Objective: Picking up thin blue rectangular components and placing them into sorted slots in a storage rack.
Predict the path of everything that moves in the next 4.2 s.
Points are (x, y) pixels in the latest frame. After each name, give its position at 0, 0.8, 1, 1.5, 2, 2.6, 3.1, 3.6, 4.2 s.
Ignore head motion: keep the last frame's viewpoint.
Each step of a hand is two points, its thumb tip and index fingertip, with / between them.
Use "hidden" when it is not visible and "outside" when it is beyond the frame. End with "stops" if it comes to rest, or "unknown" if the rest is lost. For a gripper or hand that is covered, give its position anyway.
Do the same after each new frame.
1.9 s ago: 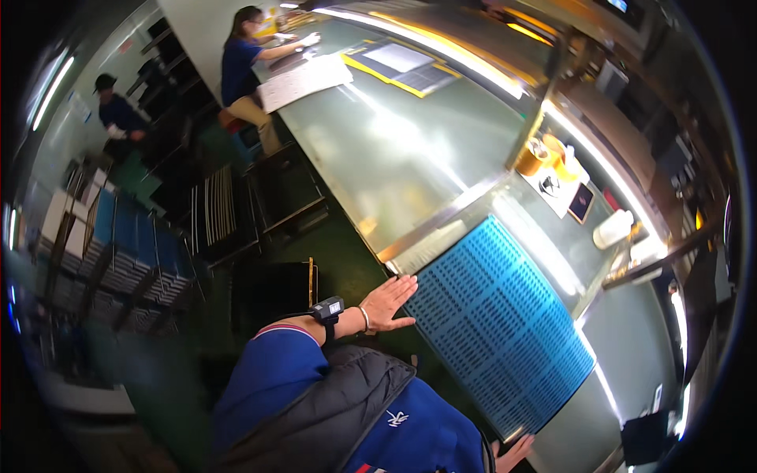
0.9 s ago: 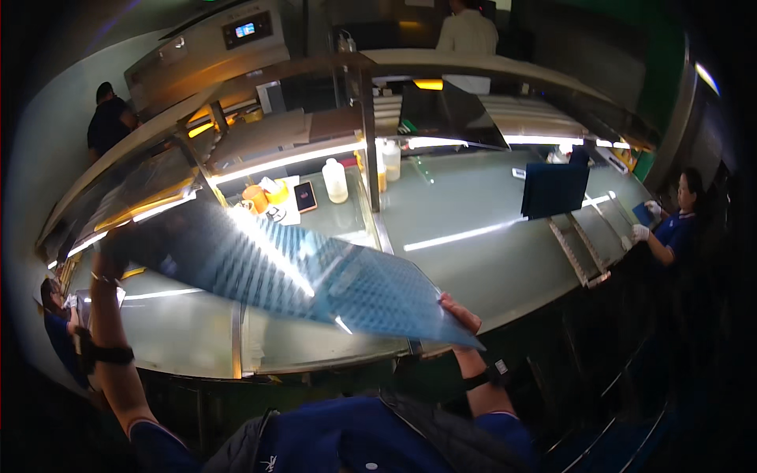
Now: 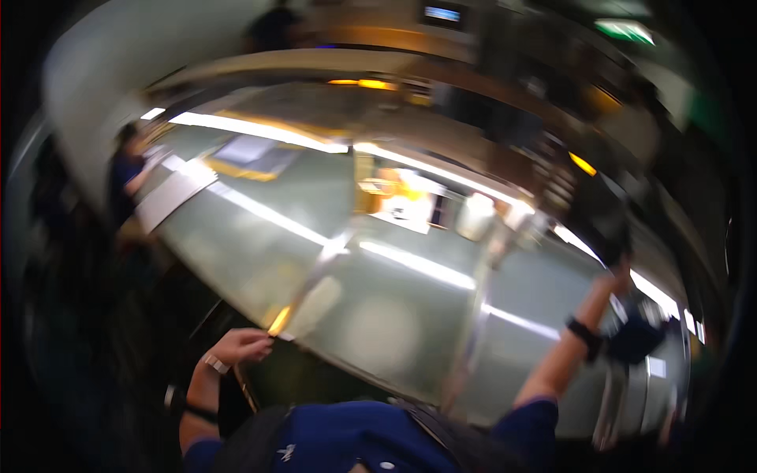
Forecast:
thin blue rectangular panel: (606, 231) (516, 396) (453, 391) (256, 303) (257, 290) stops
clear film with narrow black strips: hidden (515, 396) (451, 391) (245, 302) (254, 292) stops
thin blue rectangular panel: hidden hidden hidden hidden hidden (230, 443) (217, 439) (174, 452) (186, 444)
left hand: (265, 342)/(270, 338) (350, 387)/(361, 381) (364, 403)/(372, 407) (232, 327)/(244, 322) (234, 412)/(236, 410) (231, 425)/(234, 429) (220, 426)/(223, 428) (182, 468)/(184, 471) (185, 453)/(186, 454)
right hand: (617, 232)/(617, 229) outside/(488, 472) (439, 470)/(450, 460) (394, 402)/(405, 391) (280, 310)/(275, 292) (384, 315)/(389, 300) (365, 327)/(359, 312) (349, 327)/(356, 321) (354, 306)/(361, 295)

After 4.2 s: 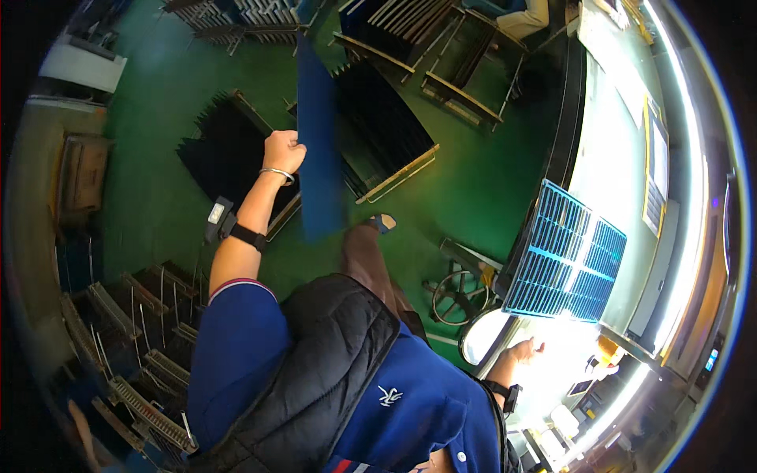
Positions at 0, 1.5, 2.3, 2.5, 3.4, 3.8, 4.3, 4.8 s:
thin blue rectangular panel: (568, 258) (575, 271) (581, 280) (581, 280) (579, 262) (576, 263) (577, 255) (585, 263)
clear film with narrow black strips: (568, 258) (575, 271) (581, 280) (581, 280) (578, 262) (576, 262) (576, 253) (590, 255)
thin blue rectangular panel: (319, 142) (473, 379) (473, 385) (474, 401) (503, 415) (517, 399) stops
left hand: (302, 145)/(301, 147) (498, 286)/(489, 286) (519, 304)/(523, 305) (521, 297)/(524, 296) (486, 278)/(503, 274) (491, 277)/(506, 275) (488, 276)/(494, 273) (555, 267)/(558, 267)
right hand: (535, 338)/(543, 341) (428, 433)/(432, 428) (427, 431)/(430, 426) (436, 439)/(439, 436) (514, 404)/(525, 397) (502, 357)/(516, 356) (552, 291)/(560, 284) (539, 297)/(547, 284)

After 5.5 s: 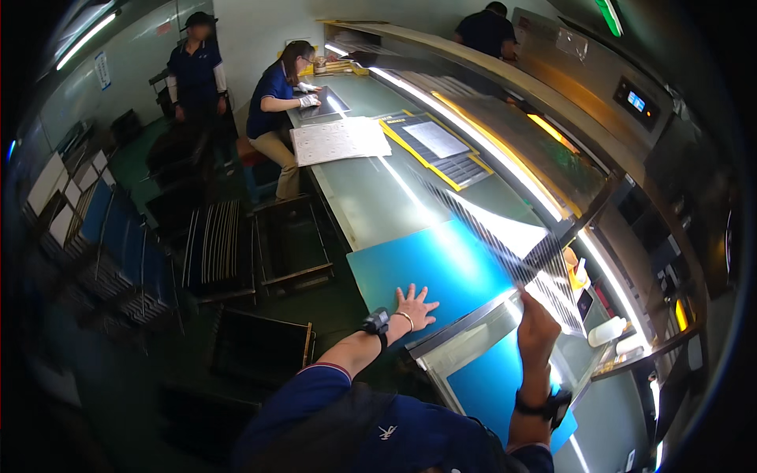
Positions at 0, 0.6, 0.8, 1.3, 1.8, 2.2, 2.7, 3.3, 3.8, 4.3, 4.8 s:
thin blue rectangular panel: (432, 274) (445, 282) stops
clear film with narrow black strips: (520, 258) (487, 382) (476, 392) (519, 402) (517, 403) (516, 404) stops
left hand: (435, 318)/(437, 304) (408, 357)/(408, 354) (408, 349)/(409, 346) (464, 377)/(474, 365) (447, 378)/(476, 369) (444, 381)/(476, 369) (444, 380)/(474, 367) (433, 375)/(466, 363) (434, 376)/(465, 363) (474, 385)/(488, 365) (517, 345)/(521, 327)
right hand: (529, 304)/(524, 293) (461, 450)/(474, 450) outside outside outside outside outside (563, 432)/(569, 427) (564, 430)/(569, 427) (560, 427)/(573, 426) (529, 458)/(558, 450)

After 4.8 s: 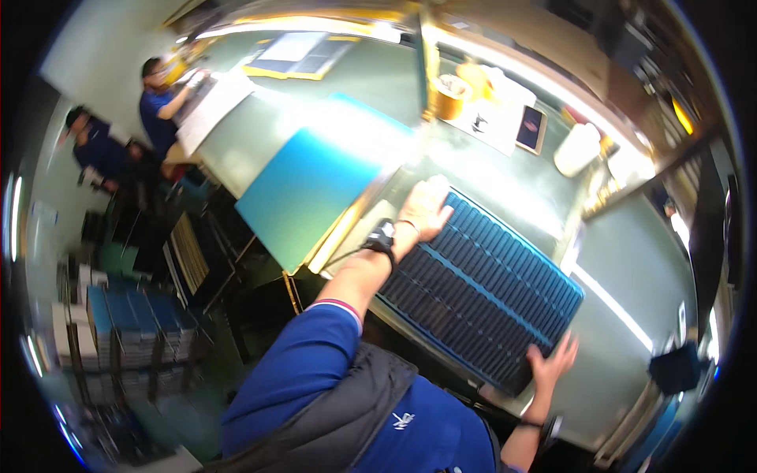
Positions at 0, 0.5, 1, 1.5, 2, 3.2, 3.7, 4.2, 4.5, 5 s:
thin blue rectangular panel: (322, 180) (322, 180) (322, 180) (322, 180) (322, 180) (322, 180) (312, 168) (306, 213) (312, 215) (315, 213)
thin blue rectangular panel: (479, 290) (479, 290) (479, 290) (479, 290) (479, 290) (529, 250) (488, 272) (459, 277) stops
left hand: (450, 209)/(446, 185) (451, 208)/(445, 181) (448, 211)/(442, 179) (434, 225)/(416, 193) (393, 276)/(382, 254) (308, 216)/(312, 206) (259, 249)/(263, 235) (286, 300)/(288, 291) (297, 292)/(314, 290) (300, 286)/(322, 284)
right hand: (533, 348)/(571, 330) (511, 393)/(549, 374) (480, 354)/(489, 327) (558, 329)/(580, 318) (486, 397)/(526, 378) (611, 341)/(615, 337) (445, 307)/(452, 286) (350, 293)/(347, 277) (322, 305)/(337, 279) (331, 294)/(339, 278)

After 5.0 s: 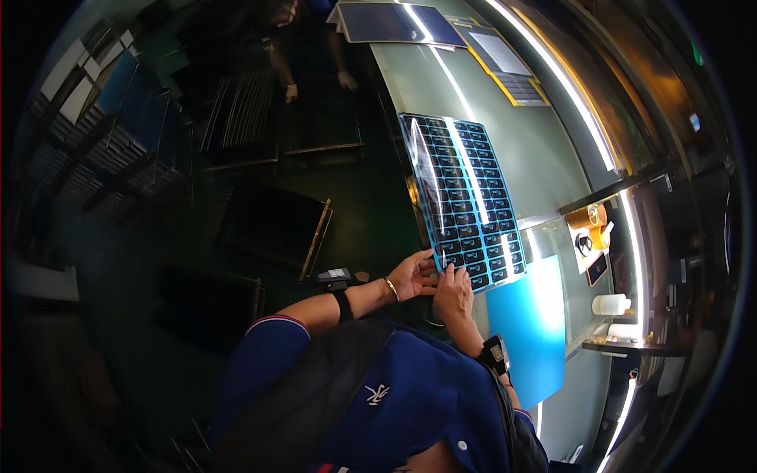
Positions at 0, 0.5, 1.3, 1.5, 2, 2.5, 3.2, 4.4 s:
thin blue rectangular panel: (464, 201) (442, 203) (185, 262) (218, 243) (238, 239) (237, 241) (232, 241) hidden
clear film with rounded black rectangles: (464, 199) (457, 193) (510, 204) (508, 208) (513, 223) (515, 218) (508, 213) (509, 258)
left hand: (428, 250)/(445, 262) (424, 210)/(426, 201) (200, 276)/(198, 273) (235, 257)/(230, 254) (258, 254)/(249, 245) (257, 254)/(250, 248) (258, 255)/(250, 250) (406, 293)/(424, 266)
right hand: (443, 275)/(454, 266) (497, 246)/(494, 244) (551, 259)/(545, 259) (549, 264)/(545, 265) (554, 277)/(550, 278) (558, 270)/(555, 272) (552, 266)/(548, 271) (551, 333)/(545, 328)

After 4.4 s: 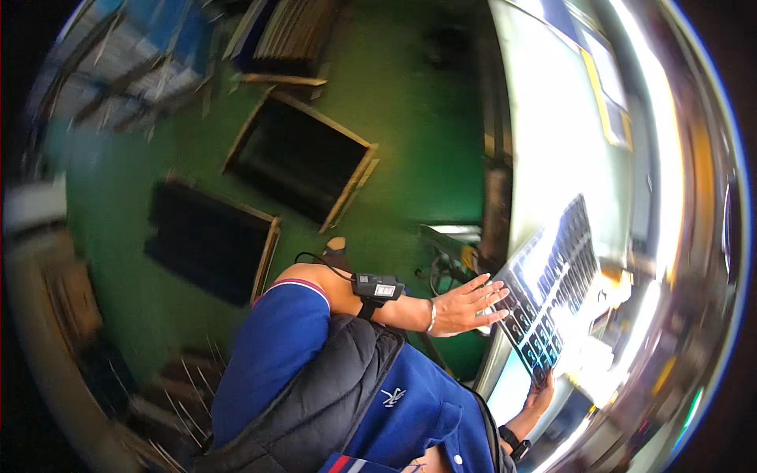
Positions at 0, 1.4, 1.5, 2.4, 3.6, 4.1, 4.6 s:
clear film with rounded black rectangles: (548, 290) (525, 348) (525, 349) (523, 357) (522, 352) (508, 347) (514, 363)
left hand: (470, 324)/(498, 308) (517, 301)/(531, 312) (516, 302)/(531, 311) (510, 292)/(528, 300) (537, 326)/(552, 320) (560, 303)/(571, 295) (550, 297)/(565, 285)
right hand: (554, 373)/(550, 365) (474, 417)/(478, 416) (474, 417)/(478, 416) (519, 398)/(523, 399) (522, 393)/(528, 397) (478, 406)/(496, 411) (489, 387)/(508, 379)

